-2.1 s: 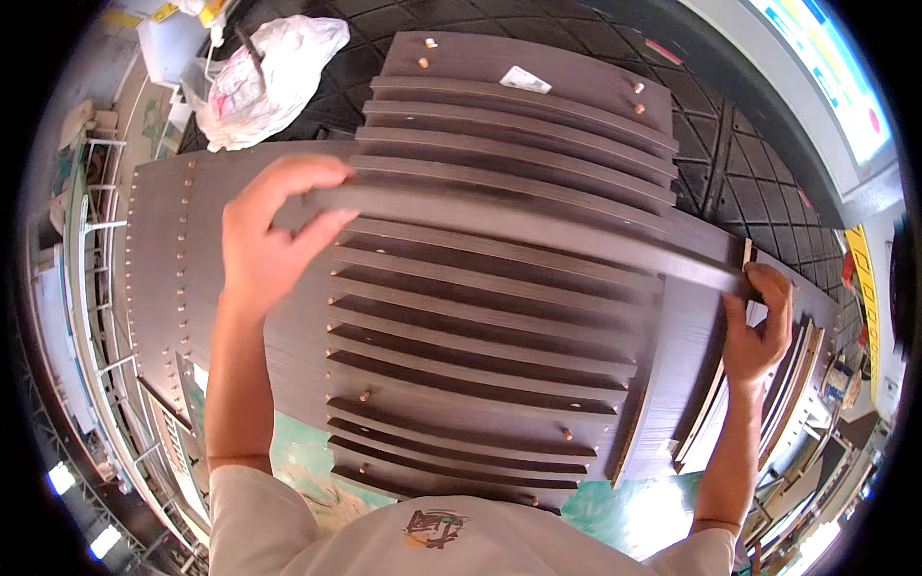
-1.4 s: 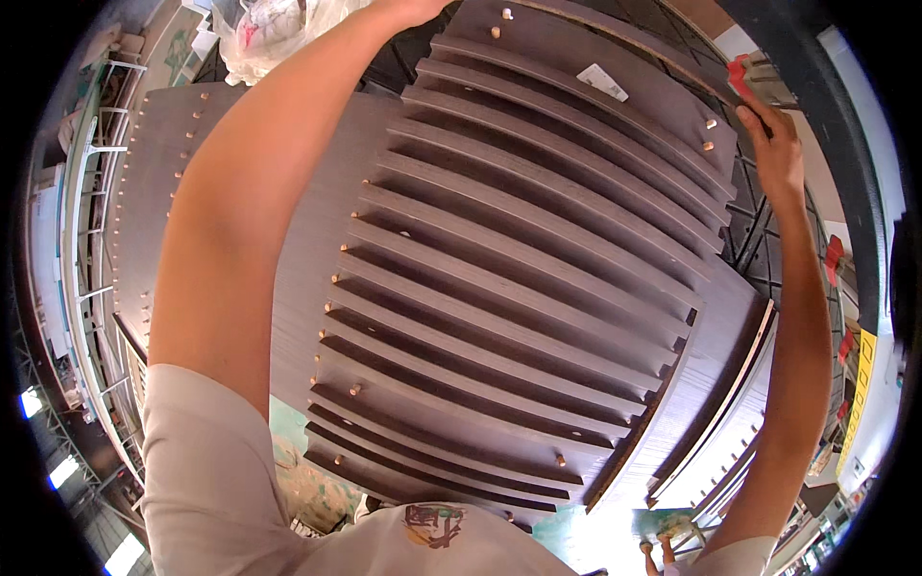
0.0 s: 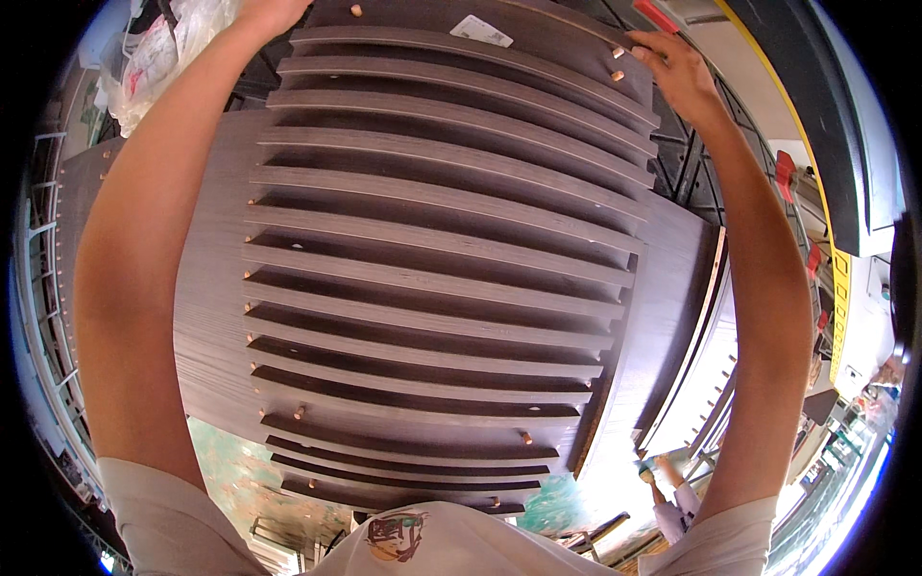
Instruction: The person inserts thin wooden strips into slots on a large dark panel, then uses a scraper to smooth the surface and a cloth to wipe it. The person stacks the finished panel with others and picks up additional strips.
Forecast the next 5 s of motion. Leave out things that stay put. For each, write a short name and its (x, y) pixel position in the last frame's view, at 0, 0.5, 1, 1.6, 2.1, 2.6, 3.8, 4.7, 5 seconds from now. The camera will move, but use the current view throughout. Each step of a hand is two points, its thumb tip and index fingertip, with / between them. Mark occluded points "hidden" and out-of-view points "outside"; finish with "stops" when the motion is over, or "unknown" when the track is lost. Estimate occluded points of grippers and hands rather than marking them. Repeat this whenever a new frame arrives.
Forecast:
thin dark wooden strip: (511, 3) (488, 1) outside outside (509, 3) (497, 4) stops
left hand: outside outside outside outside/(336, 4) outside/(348, 5) outside/(323, 4) (308, 448)/(290, 411) (284, 444)/(285, 419) (277, 452)/(274, 433)
right hand: (635, 48)/(629, 31) (633, 55)/(627, 36) (633, 61)/(621, 43) outside/(618, 4) outside (613, 370)/(591, 402) (537, 458)/(537, 444) (597, 441)/(613, 432) (579, 416)/(597, 405)

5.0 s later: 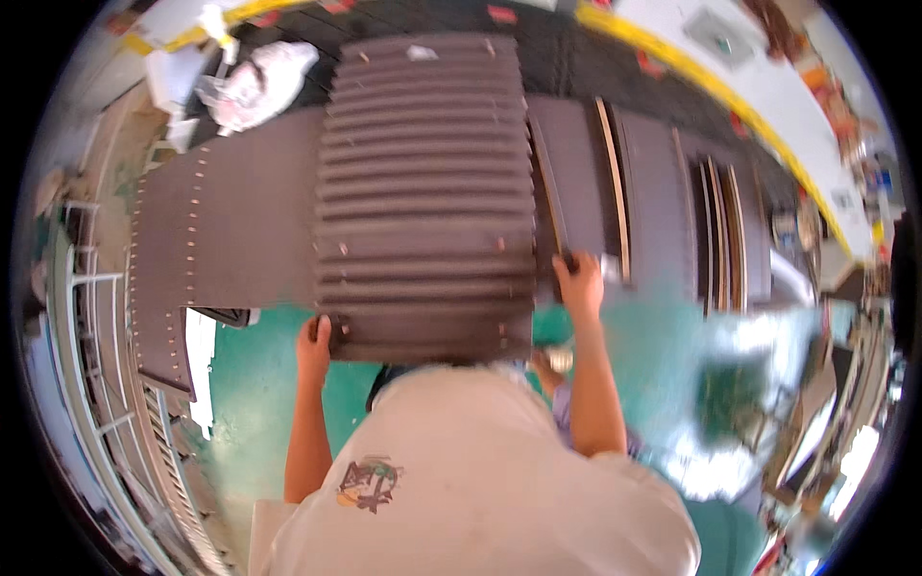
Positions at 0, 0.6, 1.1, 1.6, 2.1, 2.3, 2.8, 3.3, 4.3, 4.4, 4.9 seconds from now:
dark-handled glue brush: (258, 72) (258, 72) (258, 72) (271, 55) (264, 44) (282, 42) (257, 62) (234, 47) (533, 292) (546, 298) (557, 276)
left hand: (322, 318)/(320, 319) (272, 257)/(274, 263) (250, 186)/(247, 201) (250, 189)/(244, 203) (249, 189)/(244, 203) (249, 188)/(244, 202) (250, 188)/(245, 202) (251, 186)/(249, 199) (250, 206)/(255, 209) (262, 227)/(267, 230) (288, 253)/(290, 255)
right hand: (559, 256)/(575, 252) (468, 87)/(472, 84) (273, 47)/(288, 43) (269, 46)/(284, 37) (286, 24)/(290, 26) (304, 27)/(309, 30) (268, 58)/(276, 51) (271, 48)/(265, 49) (544, 300)/(526, 297) (560, 312)/(547, 308) (589, 313)/(572, 302)

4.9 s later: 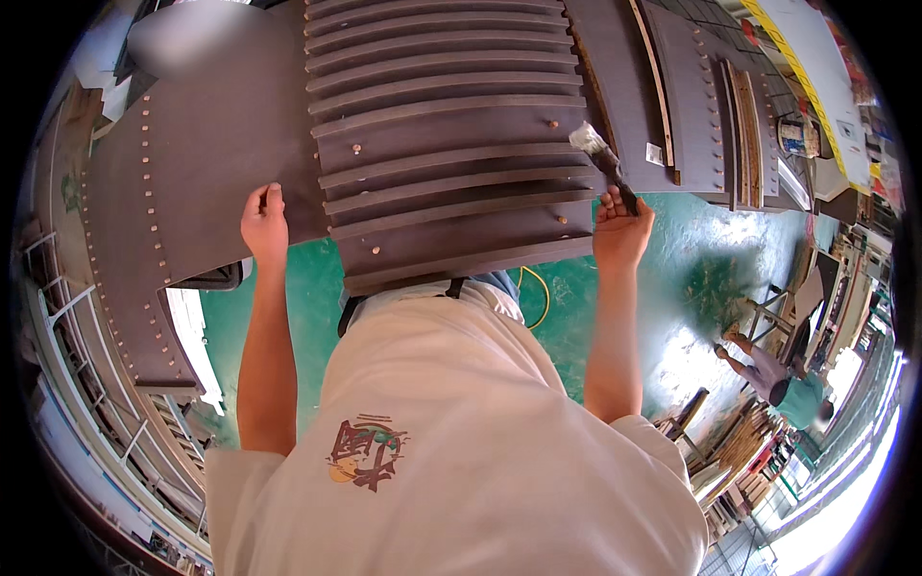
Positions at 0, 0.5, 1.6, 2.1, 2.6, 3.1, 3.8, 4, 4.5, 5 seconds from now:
dark-handled glue brush: (605, 161) (599, 145) (603, 136) (598, 138) (629, 145) (403, 135) (437, 103) (414, 114) (429, 130) (425, 83)
left hand: (274, 185)/(275, 188) (278, 182)/(278, 186) (280, 183)/(278, 185) (281, 182)/(279, 184) (282, 182)/(279, 183) (287, 183)/(288, 186) (289, 184)/(288, 184) (292, 183)/(290, 183) (291, 184)/(291, 187) (295, 187)/(296, 188)
right hand: (641, 200)/(623, 189) (640, 180)/(622, 168) (642, 177)/(624, 161) (639, 178)/(620, 163) (648, 187)/(629, 171) (460, 136)/(444, 135) (507, 118)/(481, 116) (496, 111)/(472, 112) (489, 130)/(472, 127) (506, 84)/(478, 85)

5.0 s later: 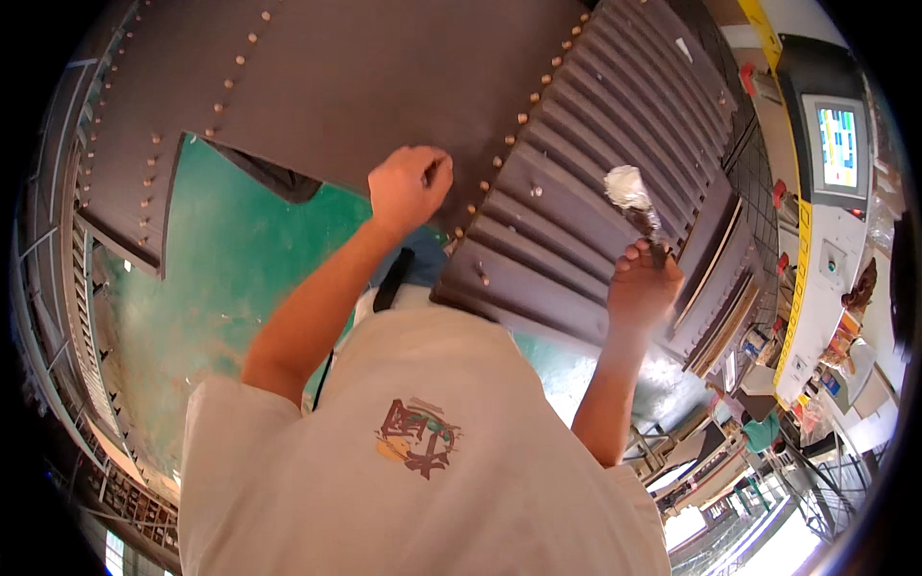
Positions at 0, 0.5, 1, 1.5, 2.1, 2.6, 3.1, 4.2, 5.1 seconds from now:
thin dark wooden strip: (680, 256) (680, 256) (680, 256) (680, 256) (680, 256) (694, 264) (696, 389) (615, 276) (611, 212)
dark-handled glue brush: (641, 216) outside outside outside stops
left hand: (448, 164)/(445, 164) (457, 175)/(452, 177) (451, 184)/(446, 183) (434, 171)/(433, 170) (412, 227)/(407, 232) (515, 297)/(506, 296) (705, 372)/(725, 325) (519, 186)/(501, 170) (525, 146)/(500, 136)
right hand: (671, 257)/(659, 243) outside outside (670, 175)/(670, 181) (673, 297)/(679, 301) (652, 306)/(654, 307) (680, 401)/(694, 410) (674, 328)/(677, 310) (679, 267)/(677, 253)

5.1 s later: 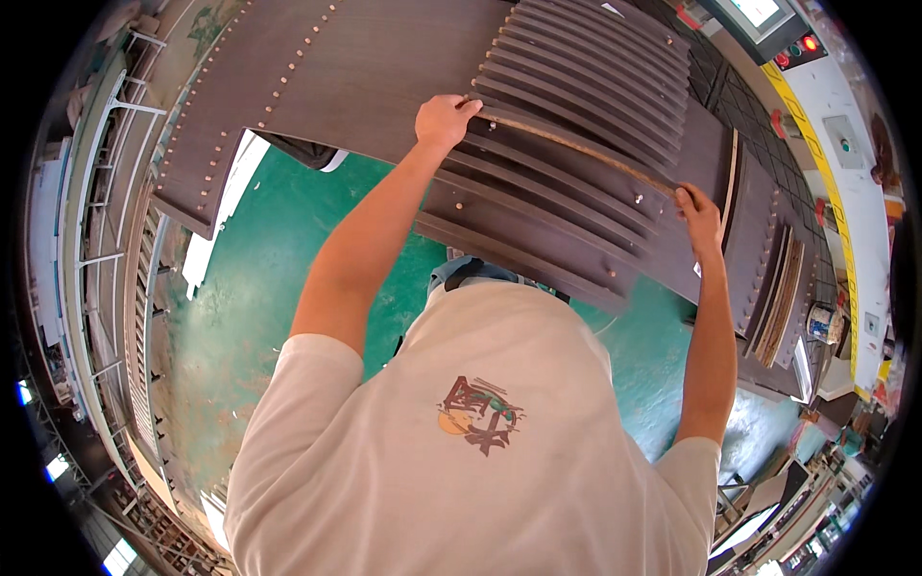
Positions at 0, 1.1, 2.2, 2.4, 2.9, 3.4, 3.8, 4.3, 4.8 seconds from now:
thin dark wooden strip: (579, 145) (569, 152) (563, 156) (562, 159) (552, 159) (559, 178) (561, 161) (566, 168) (566, 168)
left hand: (481, 104)/(466, 108) (470, 107)/(454, 109) (469, 113)/(452, 113) (469, 113)/(452, 112) (465, 113)/(450, 115) (462, 119)/(451, 120) (476, 117)/(461, 118) (465, 115)/(454, 116) (424, 141)/(426, 144)
right hand: (678, 191)/(676, 185) (659, 210)/(660, 194) (649, 215)/(650, 203) (648, 217)/(650, 205) (618, 183)/(620, 187) (480, 83)/(475, 109) (666, 174)/(651, 196) (671, 309)/(649, 319) (632, 329)/(620, 327)

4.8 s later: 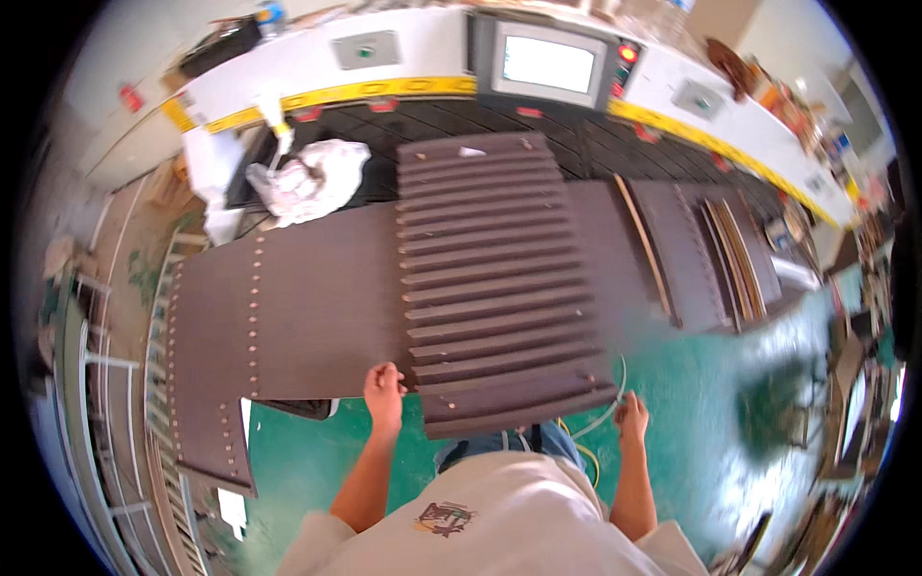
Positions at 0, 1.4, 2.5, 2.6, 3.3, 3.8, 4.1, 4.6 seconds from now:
brown cloth: (730, 68) (730, 68) (730, 68) (730, 68) (775, 64) (721, 376) (600, 478) (603, 483)
left hand: (391, 367)/(392, 366) (421, 373)/(412, 382) (414, 399)/(412, 391) (402, 405)/(392, 395) (374, 411)/(368, 410) (556, 291)/(572, 275) (648, 436)/(652, 445) (653, 452)/(641, 445)
right hand: (631, 390)/(621, 395) (510, 424)/(511, 415) (744, 138)/(738, 141) (740, 102)/(737, 101) (803, 62)/(803, 59) (794, 313)/(814, 304) (647, 507)/(687, 502) (635, 536)/(651, 534)

